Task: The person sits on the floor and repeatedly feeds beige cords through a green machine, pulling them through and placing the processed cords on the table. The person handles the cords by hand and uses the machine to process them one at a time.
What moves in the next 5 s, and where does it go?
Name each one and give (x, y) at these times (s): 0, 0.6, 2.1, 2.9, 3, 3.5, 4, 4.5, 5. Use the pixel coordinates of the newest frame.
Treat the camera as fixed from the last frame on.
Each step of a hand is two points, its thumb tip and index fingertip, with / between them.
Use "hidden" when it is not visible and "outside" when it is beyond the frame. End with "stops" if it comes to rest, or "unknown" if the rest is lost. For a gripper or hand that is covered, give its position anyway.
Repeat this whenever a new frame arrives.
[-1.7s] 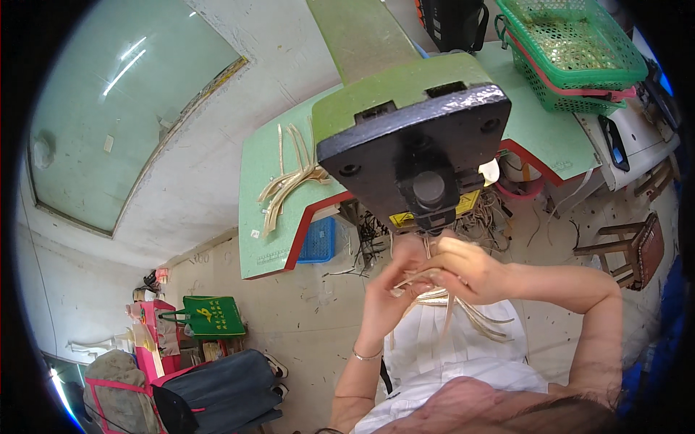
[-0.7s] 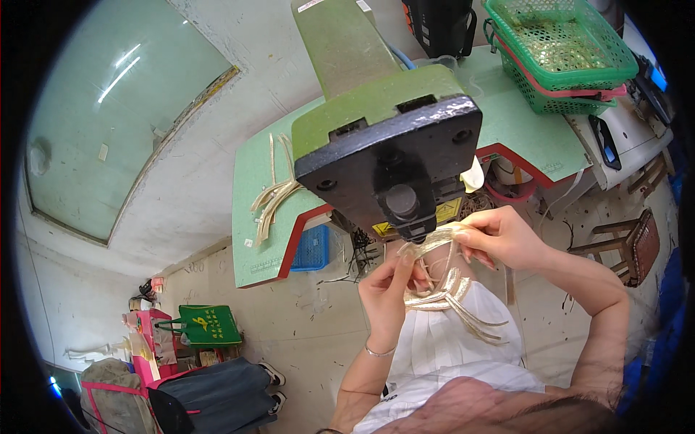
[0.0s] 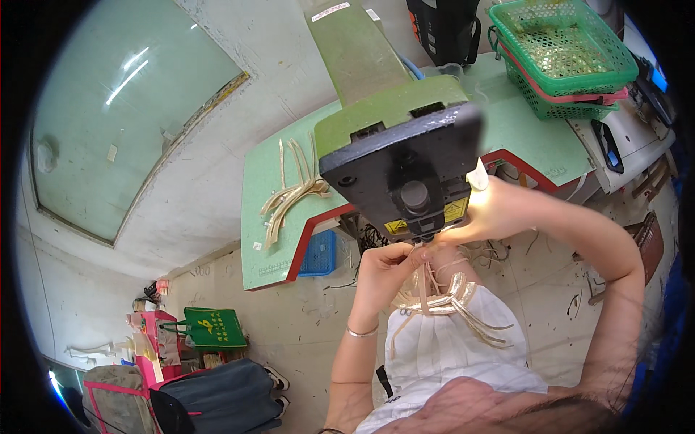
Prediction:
beige-gold strap with thin cord: (424, 252) (413, 247) (424, 248) (251, 215) (266, 215) (278, 198) stops
beige-gold strap with thin cord: (447, 299) (447, 299) (447, 299) (427, 300) (427, 298) (420, 278) (446, 240) (395, 251) (396, 252)
left hand: (425, 254)/(423, 261) (386, 275)/(398, 285) (413, 255)/(417, 264) (286, 182)/(282, 196) (299, 190)/(295, 194) (411, 292)/(411, 289) (422, 253)/(434, 263) (333, 241)/(345, 246) (448, 248)/(459, 245)
right hand: (443, 227)/(446, 212) (463, 210)/(475, 234) (451, 245)/(464, 239) (414, 308)/(414, 300) (409, 311)/(409, 302) (447, 283)/(444, 279) (461, 219)/(460, 207) (460, 231)/(462, 208) (446, 245)/(430, 220)

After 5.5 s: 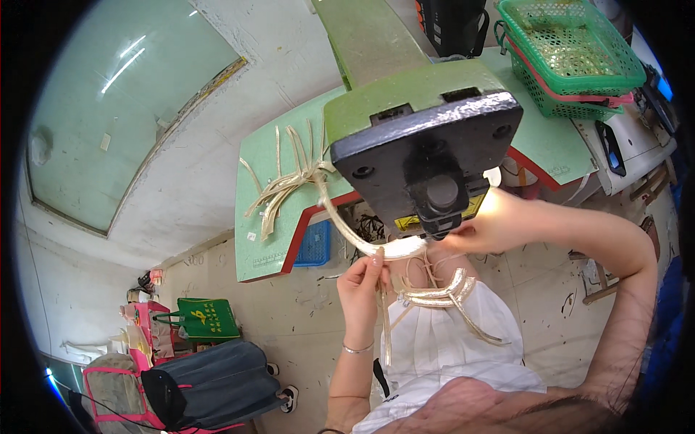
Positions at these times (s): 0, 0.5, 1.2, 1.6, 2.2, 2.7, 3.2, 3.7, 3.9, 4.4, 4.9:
beige-gold strap with thin cord: (397, 250) (450, 246) (465, 229) (416, 248) (461, 226) (417, 249) (417, 249) (430, 244) (406, 256) (263, 196) (284, 181)
beige-gold strap with thin cord: (445, 294) (445, 294) (445, 294) (445, 294) (445, 294) (445, 294) (445, 294) (445, 294) (445, 294) (428, 290) (419, 281)
left hand: (377, 257)/(391, 264) (438, 259)/(444, 254) (438, 244)/(450, 250) (402, 265)/(416, 265) (415, 255)/(419, 260) (377, 279)/(387, 287) (369, 267)/(372, 261) (412, 262)/(414, 268) (383, 280)/(394, 286) (291, 167)/(288, 173) (407, 290)/(402, 285)
right hand: (455, 253)/(443, 232) (472, 257)/(462, 245) (484, 235)/(495, 249) (448, 239)/(449, 234) (495, 226)/(497, 227) (466, 225)/(480, 241) (446, 238)/(451, 237) (456, 241)/(476, 252) (432, 250)/(442, 267) (407, 302)/(409, 291) (442, 284)/(440, 275)

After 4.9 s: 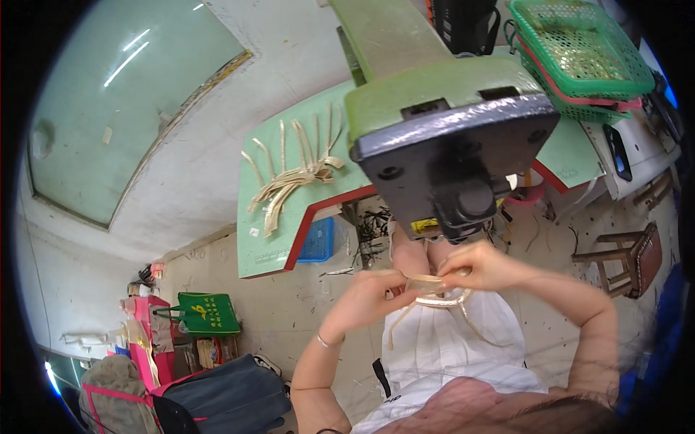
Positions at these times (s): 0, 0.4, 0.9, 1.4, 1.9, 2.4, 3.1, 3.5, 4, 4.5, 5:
beige-gold strap with thin cord: (425, 282) (470, 233) (407, 247) (407, 245) (407, 254) (455, 256) (436, 247) (437, 248) (486, 216) (486, 215) (421, 250)
left hand: (411, 291)/(406, 286) (440, 245)/(446, 257) (349, 228)/(362, 241) (469, 256)/(475, 239) (390, 260)/(401, 264) (439, 268)/(443, 262) (415, 267)/(426, 265) (428, 250)/(429, 250) (412, 260)/(419, 270) (416, 258)/(424, 269) (371, 280)/(380, 286)
right hand: (447, 285)/(444, 276) (483, 214)/(477, 198) (470, 221)/(463, 206) (456, 246)/(445, 210) (456, 243)/(443, 213) (478, 271)/(463, 252) (464, 237)/(464, 242) (443, 237)/(448, 217) (496, 169)/(513, 218) (505, 207)/(513, 226) (455, 240)/(468, 249)

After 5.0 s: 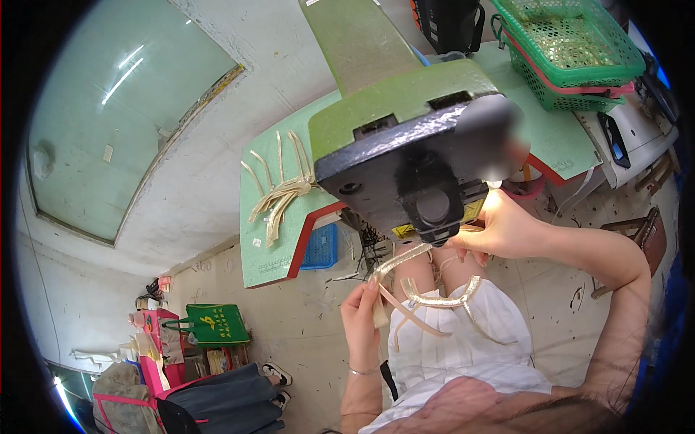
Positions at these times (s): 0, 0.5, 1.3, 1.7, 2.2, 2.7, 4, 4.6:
beige-gold strap with thin cord: (410, 254) (448, 242) (273, 184) (284, 189) stops
beige-gold strap with thin cord: (456, 303) (456, 303) (439, 294) (443, 267) (469, 236) (409, 254) (403, 260) (471, 231)
left hand: (371, 284)/(381, 289) (423, 254)/(418, 259) (285, 166)/(283, 175) (362, 224)/(351, 205) (443, 248)/(462, 264) (369, 249)/(387, 261) (387, 267)/(403, 277) (445, 249)/(457, 259)
right hand: (450, 241)/(463, 250) (464, 241)/(482, 247) (416, 304)/(423, 293) (438, 268)/(439, 264) (478, 218)/(476, 202) (459, 230)/(459, 208) (453, 282)/(439, 261) (488, 228)/(502, 252)

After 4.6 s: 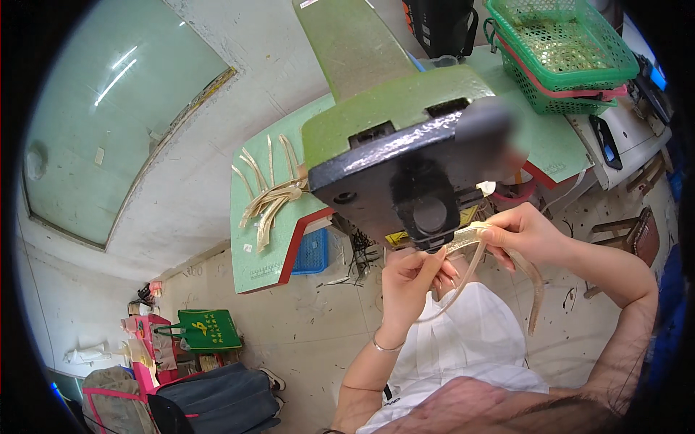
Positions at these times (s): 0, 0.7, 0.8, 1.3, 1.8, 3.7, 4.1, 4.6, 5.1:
beige-gold strap with thin cord: (465, 235) (411, 258) (413, 257) (464, 232) (479, 225) (411, 257) (394, 260) (429, 251) (347, 266)
left hand: (439, 253)/(451, 264) (393, 272)/(403, 272) (403, 261)/(400, 256) (428, 255)/(425, 264) (429, 258)/(431, 266) (373, 285)/(393, 288) (349, 287)/(360, 283) (414, 260)/(411, 264) (324, 286)/(334, 287)
right hand: (482, 232)/(496, 257) (438, 247)/(437, 235) (443, 248)/(441, 231) (488, 248)/(492, 248) (513, 198)/(507, 221) (477, 228)/(476, 244) (439, 248)/(434, 242) (448, 251)/(475, 249) (448, 252)/(449, 258)

